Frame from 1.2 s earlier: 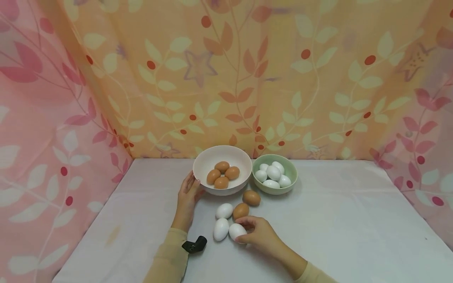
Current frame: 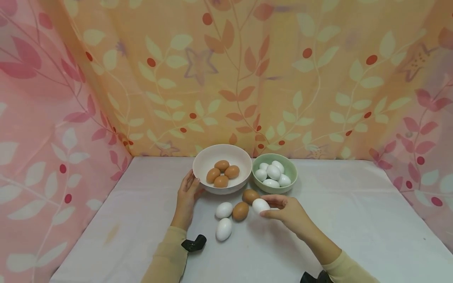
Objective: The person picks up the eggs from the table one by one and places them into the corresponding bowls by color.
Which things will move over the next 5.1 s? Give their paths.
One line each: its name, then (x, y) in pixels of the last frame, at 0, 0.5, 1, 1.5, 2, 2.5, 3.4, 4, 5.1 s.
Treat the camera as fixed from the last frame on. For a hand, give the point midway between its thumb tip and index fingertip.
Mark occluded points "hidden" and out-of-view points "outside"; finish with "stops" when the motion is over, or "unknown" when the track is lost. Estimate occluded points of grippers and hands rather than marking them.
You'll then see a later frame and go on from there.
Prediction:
white egg: (261, 207) (274, 192) (285, 178) (288, 166) (286, 164) (284, 164) (282, 164) (284, 166) (287, 168)
right hand: (259, 206) (273, 191) (284, 176) (288, 164) (285, 161) (282, 161) (280, 161) (283, 163) (263, 184)

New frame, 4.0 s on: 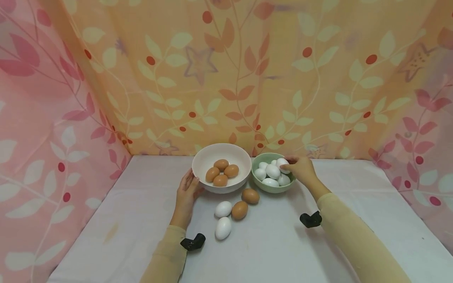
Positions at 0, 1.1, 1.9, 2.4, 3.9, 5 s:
brown egg: (240, 211) (240, 211) (240, 211) (240, 211) (238, 209) (238, 186)
right hand: (283, 162) (262, 183) (251, 201) (246, 207) (234, 210) (235, 187)

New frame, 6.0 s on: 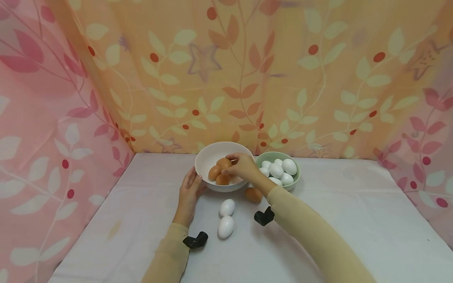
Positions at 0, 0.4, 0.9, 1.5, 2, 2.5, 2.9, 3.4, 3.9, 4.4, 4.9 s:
right hand: (222, 166) (220, 165) (221, 165) (226, 170) (234, 184) (233, 196) (230, 206) (227, 215) (225, 219) (224, 223) (224, 226)

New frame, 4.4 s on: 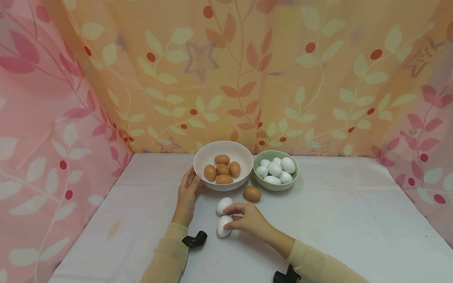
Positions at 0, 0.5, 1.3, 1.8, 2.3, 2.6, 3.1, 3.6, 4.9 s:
white egg: (224, 226) (226, 227) (227, 230) (231, 224) (239, 216) (245, 209) (254, 199) (260, 192) (274, 176)
right hand: (223, 222) (223, 225) (223, 229) (228, 223) (237, 215) (243, 208) (253, 198) (259, 190) (275, 173)

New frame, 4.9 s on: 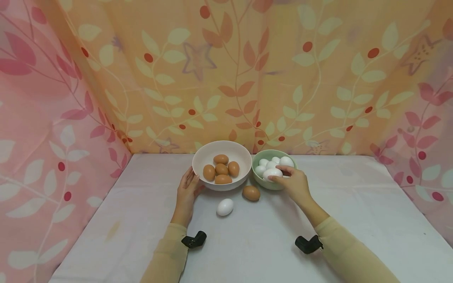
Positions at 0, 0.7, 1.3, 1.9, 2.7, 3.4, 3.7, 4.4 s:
right hand: (273, 172) (271, 173) (267, 175) (245, 195) (230, 204) (225, 205) (223, 206) (221, 206)

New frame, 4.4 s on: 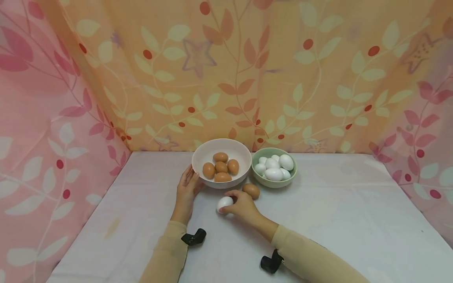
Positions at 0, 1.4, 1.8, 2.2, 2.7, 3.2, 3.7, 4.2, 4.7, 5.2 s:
white egg: (225, 205) (229, 202) (235, 194) (249, 179) (262, 162) (264, 154) (264, 153) (263, 155) stops
right hand: (221, 204) (224, 203) (232, 195) (246, 179) (259, 160) (262, 151) (261, 150) (259, 153) (258, 156) (262, 152)

